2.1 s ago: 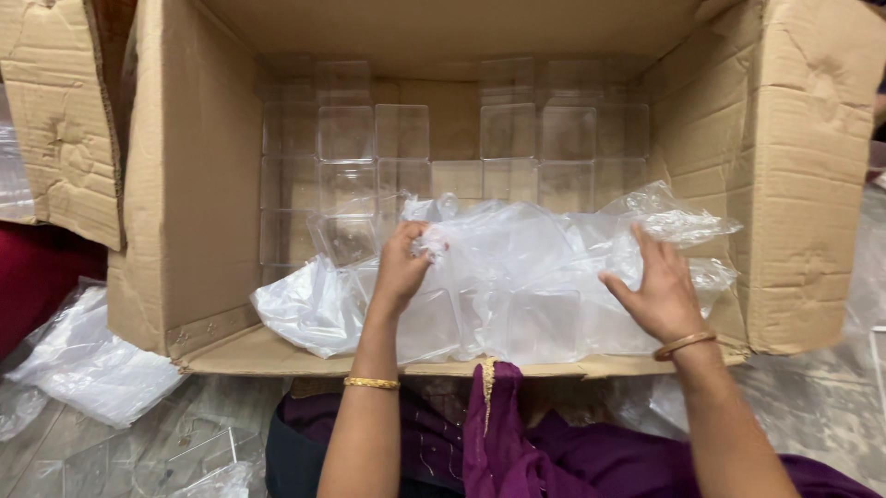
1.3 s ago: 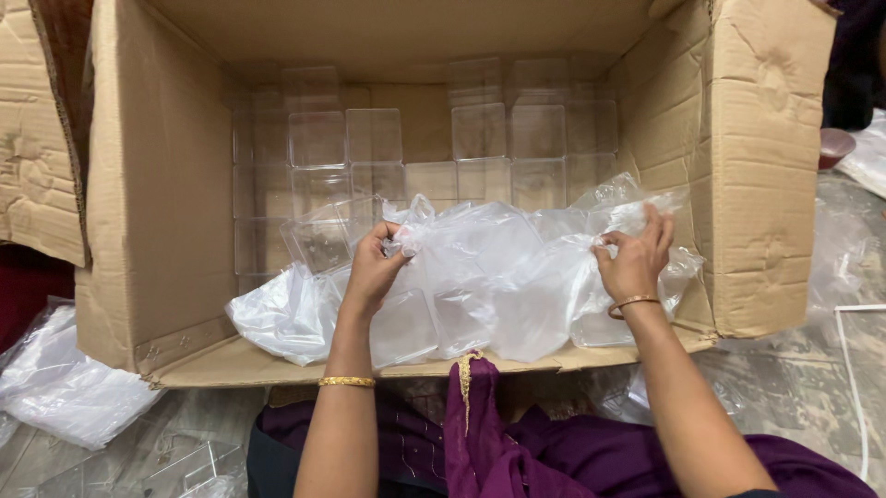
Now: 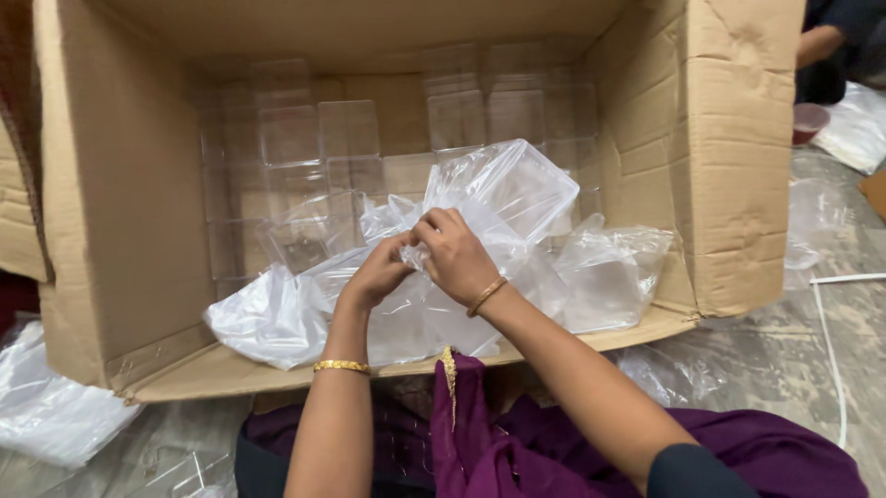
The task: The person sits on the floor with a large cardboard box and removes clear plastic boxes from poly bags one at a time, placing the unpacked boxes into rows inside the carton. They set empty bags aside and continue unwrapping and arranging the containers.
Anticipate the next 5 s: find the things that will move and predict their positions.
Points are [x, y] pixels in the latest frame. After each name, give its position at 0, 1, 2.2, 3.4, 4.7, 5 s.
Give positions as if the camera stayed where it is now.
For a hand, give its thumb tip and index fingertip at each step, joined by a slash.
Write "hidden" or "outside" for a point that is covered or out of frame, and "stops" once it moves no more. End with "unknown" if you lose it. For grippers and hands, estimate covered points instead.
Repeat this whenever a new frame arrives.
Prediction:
bunch of clear boxes in poly bags: [491, 228] [491, 238] [540, 246] outside [784, 161] [827, 180]
left hand: [424, 265]/[434, 244] [407, 232]/[403, 213] [545, 240]/[549, 217] [765, 199]/[747, 203] [722, 185]/[718, 178] [721, 183]/[720, 175]
right hand: [426, 255]/[417, 242] [594, 223]/[603, 207] [526, 222]/[521, 211] outside [729, 195]/[764, 185] [774, 176]/[791, 162]

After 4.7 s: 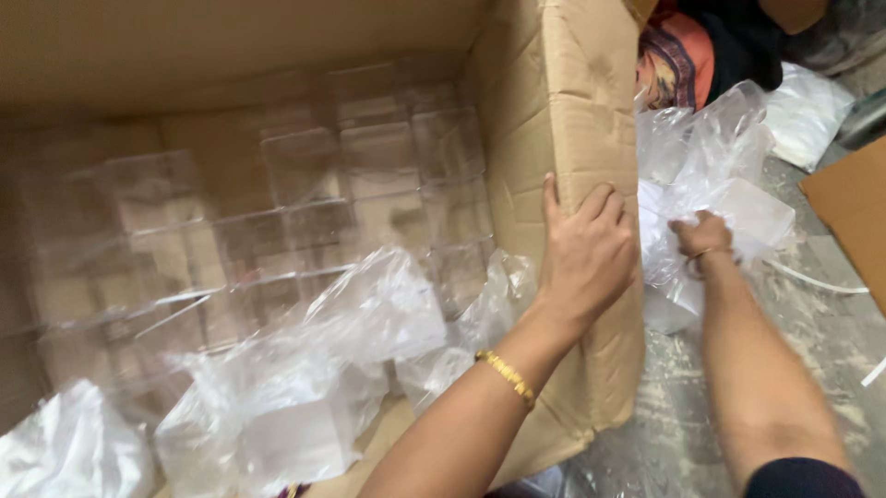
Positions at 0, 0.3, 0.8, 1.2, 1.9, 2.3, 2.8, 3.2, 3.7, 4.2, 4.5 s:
bunch of clear boxes in poly bags: [699, 201] [747, 235] stops
bunch of clear boxes in poly bags: [325, 373] [325, 373] [325, 373] [337, 383] [310, 412] [315, 411] [326, 413] [377, 380] [350, 398] [354, 412] [357, 407]
left hand: [626, 235]/[623, 225] [628, 228]/[628, 216] [475, 271]/[460, 224] [375, 281]/[374, 267] [294, 295]/[298, 272] [275, 309]/[279, 292] [477, 360]/[477, 340] [278, 333]/[280, 319] [284, 339]/[296, 292] [375, 340]/[378, 326] [344, 342]/[348, 331]
right hand: [659, 214]/[696, 200] [701, 199]/[719, 179] [495, 239]/[494, 217] [486, 267]/[516, 232] [472, 378]/[457, 319] [500, 295]/[498, 286] [473, 337]/[457, 308] [484, 302]/[484, 296] [481, 309]/[486, 302] [478, 314]/[469, 306] [430, 371]/[425, 359]

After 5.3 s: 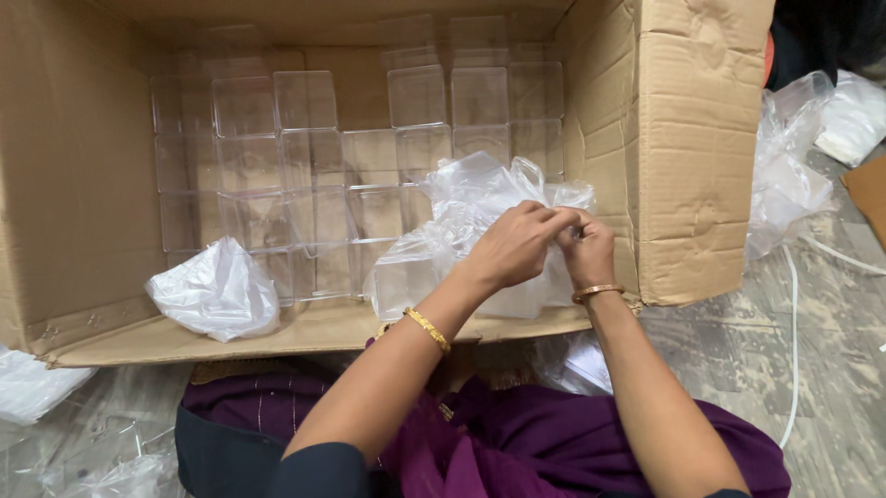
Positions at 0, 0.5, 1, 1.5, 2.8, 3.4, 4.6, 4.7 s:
bunch of clear boxes in poly bags: [485, 238] [505, 247] [514, 232] [488, 233] [856, 138] [717, 162] [781, 148] [781, 148]
left hand: [542, 242]/[570, 223] [502, 173]/[535, 140] [440, 226]/[438, 224] [515, 200]/[513, 200] [681, 245]/[678, 201] [653, 261]/[661, 230] [445, 329]/[448, 267] [436, 350]/[446, 288]
right hand: [552, 226]/[552, 213] [555, 222]/[561, 215] [563, 222]/[582, 215] [522, 247]/[531, 193] outside [777, 95]/[784, 85] [518, 338]/[489, 279] [512, 358]/[476, 307]

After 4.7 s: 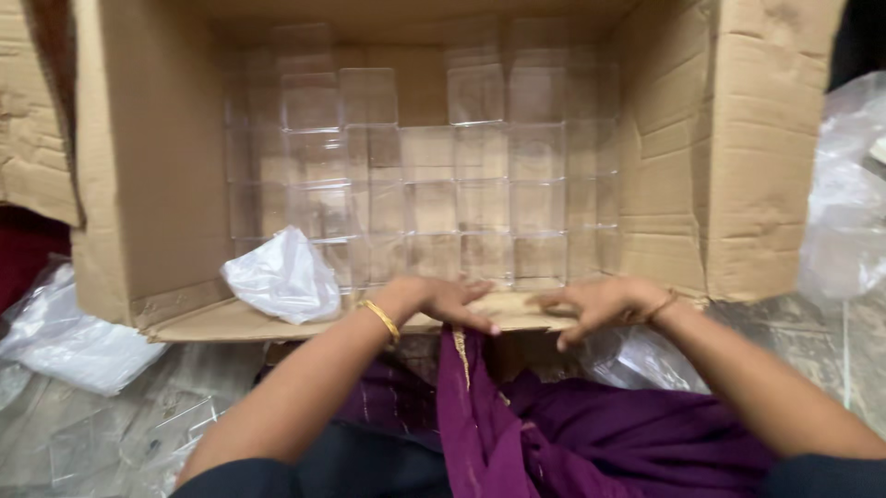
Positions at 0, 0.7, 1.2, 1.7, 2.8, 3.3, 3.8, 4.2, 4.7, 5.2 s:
clear square plastic box: [471, 41] [471, 41] [471, 41] [471, 41] [471, 41] [471, 41] [458, 18] [469, 19] [472, 205] [478, 258]
clear square plastic box: [435, 257] [435, 257] [435, 257] [435, 257] [435, 257] [435, 257] [430, 245] [426, 245] [431, 249] [430, 224]
left hand: [489, 342]/[494, 282] [470, 339]/[495, 317] [541, 284]/[519, 274] [471, 245]/[466, 226] [399, 252]/[401, 235] [413, 243]/[411, 233] [427, 229]/[429, 220] [427, 226]/[428, 217] [405, 225]/[407, 216] [403, 221]/[405, 212]
right hand: [564, 352]/[525, 302] [552, 342]/[505, 309] [518, 274]/[507, 283] [525, 285]/[516, 281] [453, 247]/[449, 235] [475, 246]/[472, 240] [472, 61]/[470, 13] [486, 49]/outside [503, 236]/[496, 191] [460, 276]/[465, 216]

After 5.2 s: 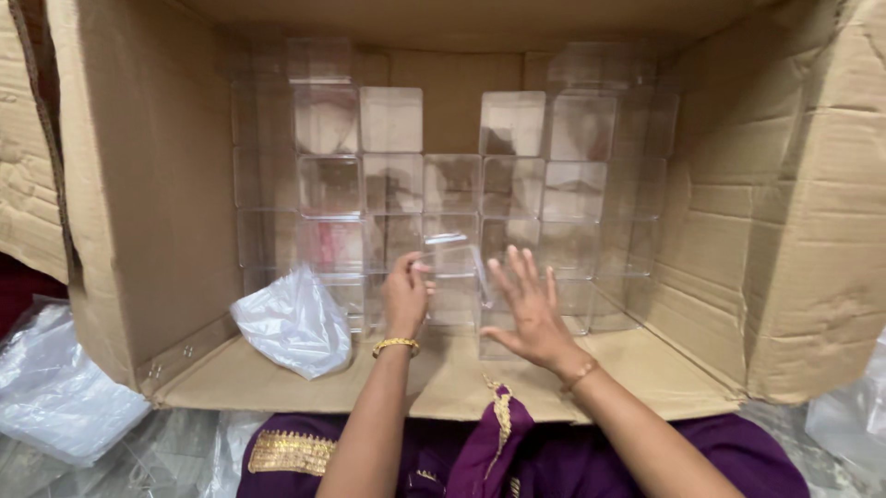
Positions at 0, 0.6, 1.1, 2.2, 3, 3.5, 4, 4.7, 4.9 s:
clear square plastic box: [451, 271] [336, 246] [526, 290] [519, 304] [520, 317] [516, 321] [516, 322] [512, 309] [510, 313]
left hand: [422, 268]/[424, 257] [370, 266]/[328, 255] [520, 330]/[524, 273] [522, 344]/[489, 256] [527, 353]/[504, 264] [526, 356]/[505, 273] [526, 341]/[505, 271] [477, 275]/[485, 271] [473, 272]/[487, 271]
right hand: [485, 334]/[494, 270] [571, 294]/[575, 238] [574, 308]/[567, 247] [543, 338]/[553, 260] [523, 360]/[524, 280] [524, 371]/[518, 291] [527, 356]/[523, 293] [528, 343]/[531, 274] [514, 343]/[534, 273]

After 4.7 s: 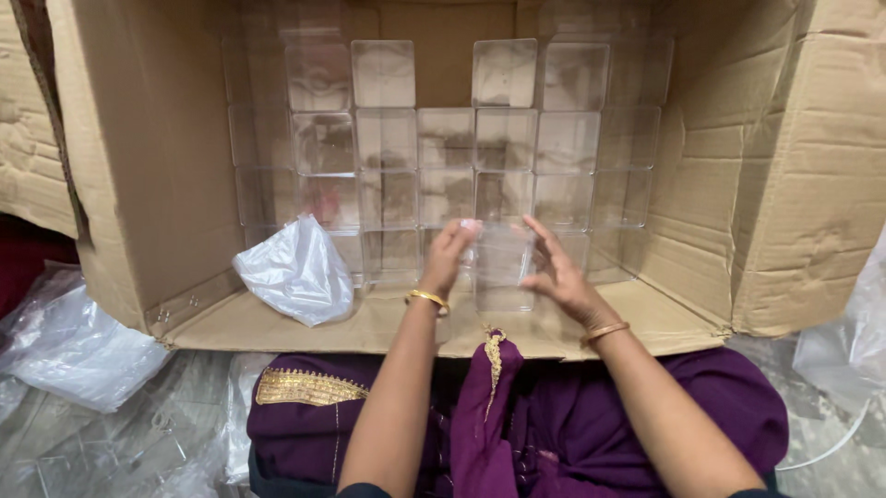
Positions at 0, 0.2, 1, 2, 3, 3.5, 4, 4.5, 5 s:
stack of empty poly bags: [296, 271] [296, 271] [296, 271] [296, 271] [362, 268] [427, 242] [440, 229] [472, 268] [472, 269]
clear square plastic box: [501, 255] [500, 260] [506, 261] [511, 273] [518, 277] stops
left hand: [470, 230]/[479, 227] [467, 227]/[481, 227] [468, 228]/[475, 231] [449, 222]/[438, 201] [335, 241]/[336, 235] [387, 221]/[389, 204] [371, 198]/[367, 168] [460, 212]/[467, 202] [457, 213]/[453, 206]
right hand: [517, 288]/[522, 224] [505, 290]/[524, 223] [512, 281]/[521, 230] [523, 301]/[539, 244] [522, 300]/[535, 247] [463, 251]/[465, 219] [475, 244]/[467, 235] [507, 243]/[503, 235] [520, 247]/[516, 244]

